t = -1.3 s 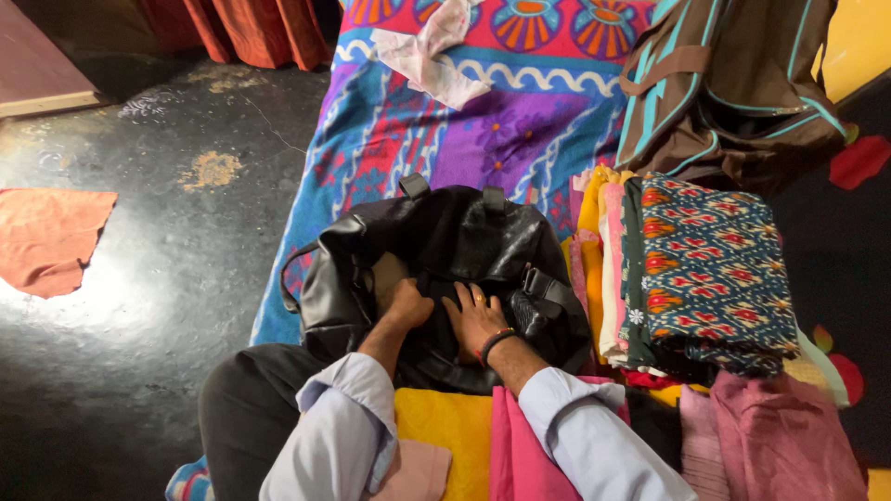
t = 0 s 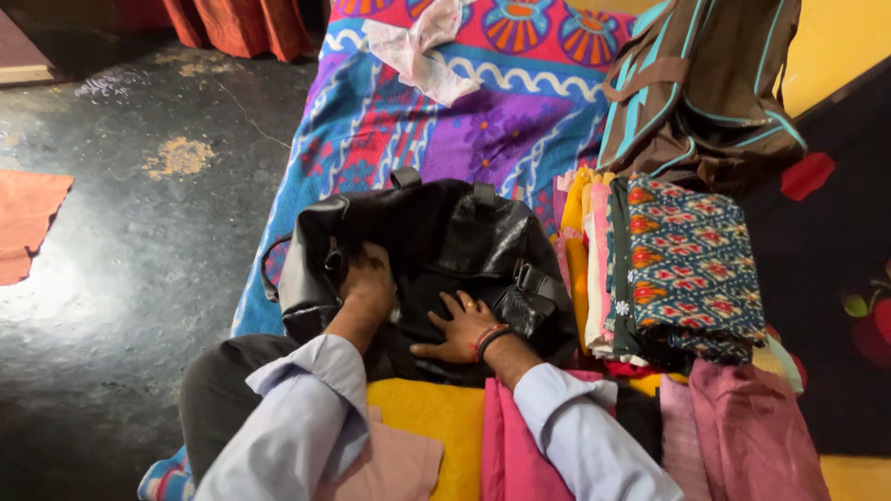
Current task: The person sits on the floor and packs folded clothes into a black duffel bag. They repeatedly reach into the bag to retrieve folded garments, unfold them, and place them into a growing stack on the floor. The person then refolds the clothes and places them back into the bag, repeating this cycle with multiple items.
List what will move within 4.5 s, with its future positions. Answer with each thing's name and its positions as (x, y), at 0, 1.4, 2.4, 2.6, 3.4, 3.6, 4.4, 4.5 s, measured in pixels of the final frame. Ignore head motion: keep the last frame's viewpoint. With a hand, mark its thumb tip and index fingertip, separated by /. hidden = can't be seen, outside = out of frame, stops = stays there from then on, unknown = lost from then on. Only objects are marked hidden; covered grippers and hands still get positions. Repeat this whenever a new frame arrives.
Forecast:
black leather duffel bag: (425, 281) (437, 260) (422, 276) (427, 274) (459, 210) stops
folded black and checked clothes bundle: (422, 306) hidden (429, 256) (431, 255) (473, 251) (509, 205) (412, 324) (416, 312)
left hand: (389, 293)/(374, 261) (410, 225)/(414, 163) (399, 289)/(405, 264) (405, 277)/(387, 235) (437, 272)/(439, 203) (443, 259)/(426, 161) (362, 337)/(355, 311) (366, 327)/(363, 303)
right hand: (414, 353)/(432, 312) (504, 251)/(534, 223) (452, 270)/(475, 248) (460, 274)/(469, 244) (536, 283)/(542, 243) (585, 242)/(620, 190) (500, 371)/(507, 282) (499, 372)/(514, 279)

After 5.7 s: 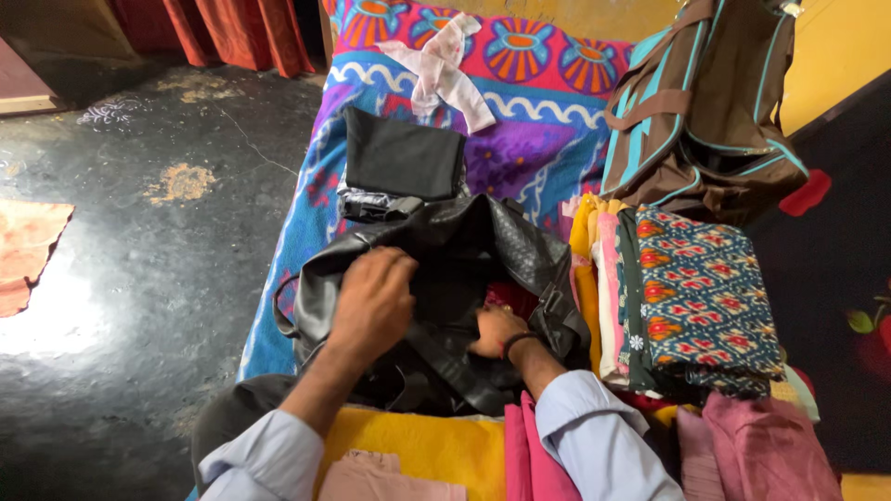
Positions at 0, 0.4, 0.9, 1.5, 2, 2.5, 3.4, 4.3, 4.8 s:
black leather duffel bag: (434, 306) (434, 306) (435, 309) (429, 317) (430, 325) (430, 325) (431, 302) (418, 311) (432, 310)
red-pink patterned garment: (507, 299) (496, 308) (498, 302) (504, 266) (515, 287) (555, 269) (752, 290) (743, 286) (743, 286)
left hand: (408, 304)/(407, 261) (422, 377)/(425, 343) (424, 375)/(426, 344) (432, 359)/(434, 326) (481, 295)/(480, 265) (442, 311)/(431, 281) (445, 362)/(434, 321) (439, 362)/(432, 364) (417, 332)/(405, 296)
right hand: (471, 347)/(480, 315) (488, 328)/(505, 311) (492, 335)/(506, 311) (508, 296)/(507, 247) (514, 287)/(497, 253) (557, 268)/(586, 207) (765, 292)/(764, 262) (471, 309)/(470, 282) (399, 319)/(395, 309)

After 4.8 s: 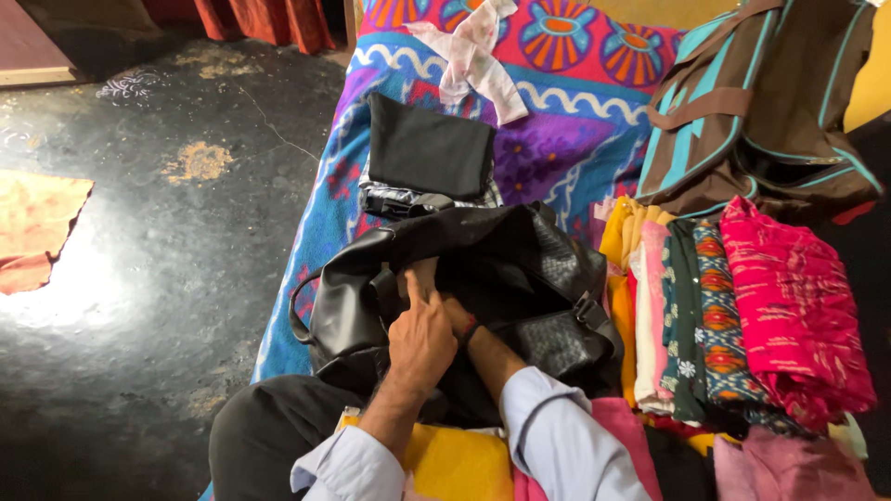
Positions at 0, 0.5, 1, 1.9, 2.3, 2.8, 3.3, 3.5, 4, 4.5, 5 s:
black leather duffel bag: (459, 309) (467, 312) (468, 341) (461, 324) (461, 324) (461, 324) (461, 324) (461, 324) (447, 302) (451, 319) (462, 331)
cream and yellow-green folded bundle: (419, 278) (426, 270) (610, 235) (497, 314) (510, 308) (501, 305) (554, 303) (554, 225) (442, 131) stops
left hand: (441, 330)/(430, 290) (424, 302)/(415, 260) (385, 308)/(385, 260) (473, 327)/(443, 272) (507, 337)/(485, 280) (479, 308)/(446, 268) (554, 388)/(529, 304) (491, 332)/(467, 296) (532, 351)/(518, 329) (509, 402)/(500, 366) (567, 419)/(543, 423)
right hand: (419, 308)/(416, 296) (421, 306)/(417, 272) (610, 292)/(628, 228) (549, 321)/(589, 290) (505, 339)/(521, 290) (547, 325)/(555, 283) (573, 330)/(592, 281) (596, 260)/(616, 211) (424, 203)/(440, 183) (522, 311)/(514, 286) outside/(697, 451)

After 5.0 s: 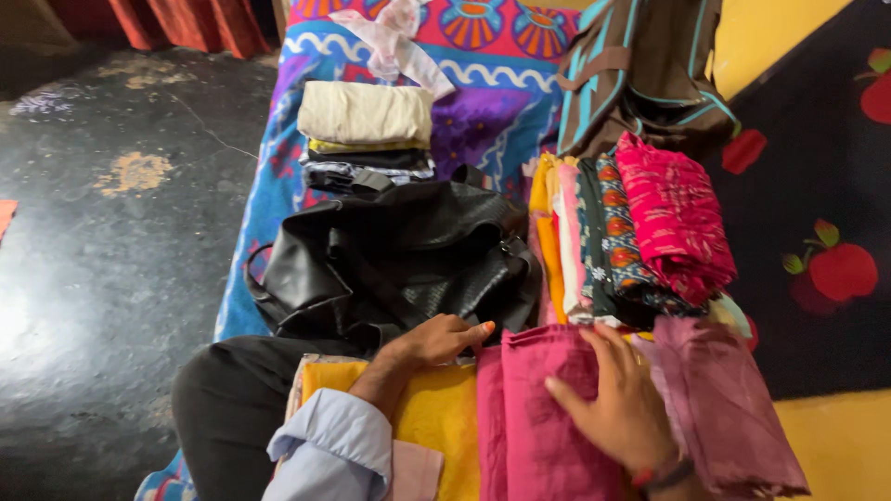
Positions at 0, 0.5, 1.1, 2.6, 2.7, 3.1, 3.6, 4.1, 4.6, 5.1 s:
folded bright pink cloth: (546, 415) (555, 435) (633, 442) (714, 412) stops
small pale pink garment: (414, 472) (414, 472) (414, 472) (414, 472) (414, 472) (414, 472) outside (452, 434) (712, 193) (674, 213)
left hand: (492, 332)/(478, 348) (546, 403)/(541, 360) (529, 366)/(534, 338) (392, 441)/(362, 386) (390, 444)/(358, 392) (347, 447)/(320, 388) outside/(339, 488) (402, 343)/(413, 340) (418, 366)/(409, 359) (415, 372)/(408, 364)
right hand: (552, 384)/(588, 330) (568, 439)/(631, 386) (669, 480)/(684, 422) (484, 453)/(473, 379) (480, 444)/(471, 380) (470, 437)/(462, 386) (437, 497)/(403, 399) (473, 427)/(457, 356) (725, 214)/(731, 207) (696, 269)/(730, 294)

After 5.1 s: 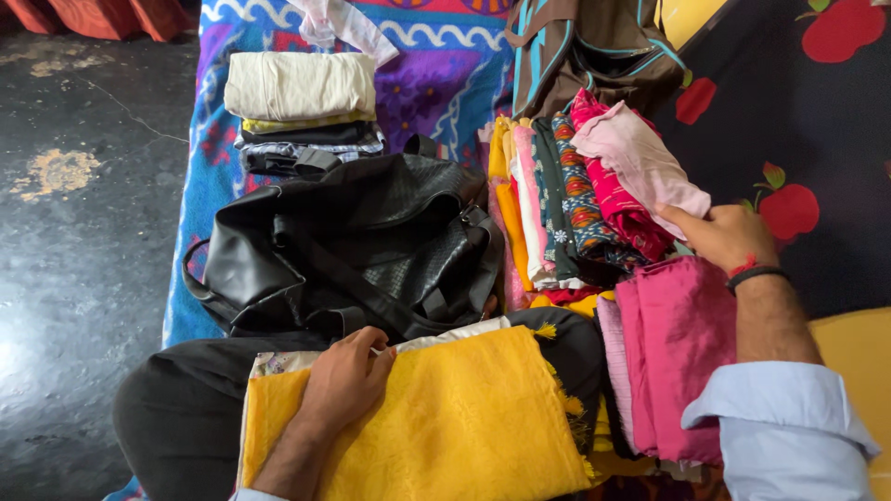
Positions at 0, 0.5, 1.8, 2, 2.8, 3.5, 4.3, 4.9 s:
black leather duffel bag: (351, 250) (351, 250) (349, 244) (354, 261) (324, 245) (324, 245) (361, 220) (355, 229)
folded yellow tasselled cloth: (418, 422) (418, 422) (501, 340) (513, 221) (392, 349) (313, 276) (357, 331) (329, 309)
left hand: (391, 352)/(383, 345) (400, 379)/(363, 369) (378, 297)/(362, 291) (380, 300)/(355, 290) (386, 302)/(410, 281) (371, 351)/(355, 274) (335, 241)/(332, 234) (325, 216)/(330, 204)
right hand: (663, 215)/(698, 237) (512, 344)/(512, 299) (599, 373)/(575, 321) (594, 274)/(593, 216) (451, 373)/(452, 323) (462, 352)/(444, 315) (416, 316)/(401, 299) (412, 298)/(397, 281)

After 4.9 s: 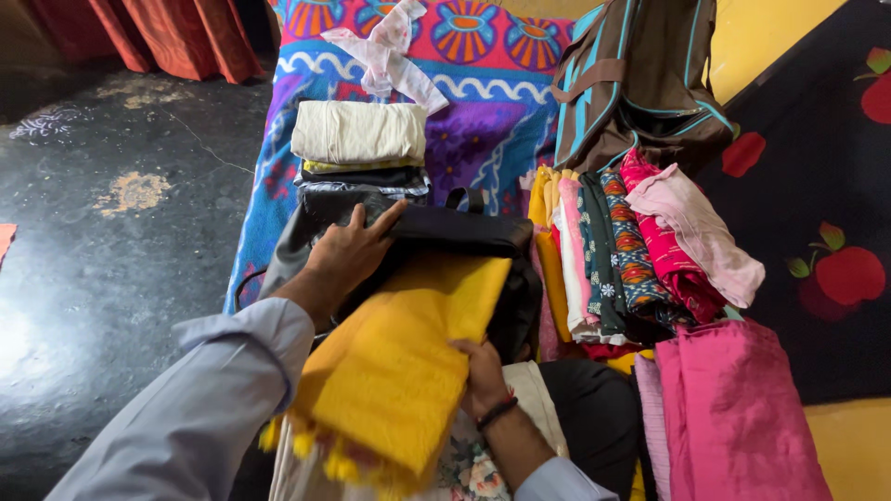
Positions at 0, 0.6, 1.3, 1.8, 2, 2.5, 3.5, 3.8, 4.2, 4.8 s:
black leather duffel bag: (404, 264) (404, 304) (413, 293) (405, 287) (409, 288) (409, 288) (401, 288) (407, 301) stops
folded yellow tasselled cloth: (397, 365) (434, 235) (469, 253) (509, 266) (509, 266) (509, 266) (509, 266) (401, 265) (427, 288) (414, 278)
left hand: (377, 251)/(383, 240) (366, 327)/(365, 311) (372, 328)/(373, 311) (390, 343)/(378, 329) (408, 335)/(385, 325) (324, 278)/(282, 279) (366, 222)/(403, 194) (340, 215)/(344, 187) (343, 228)/(338, 213) (349, 223)/(340, 213)
right hand: (454, 338)/(439, 319) (454, 228)/(455, 220) (448, 278)/(468, 264) (432, 308)/(423, 310) (410, 325)/(436, 323) (439, 333)/(476, 316) (396, 328)/(387, 299) (451, 286)/(456, 272) (476, 292)/(481, 277) (440, 298)/(450, 291)

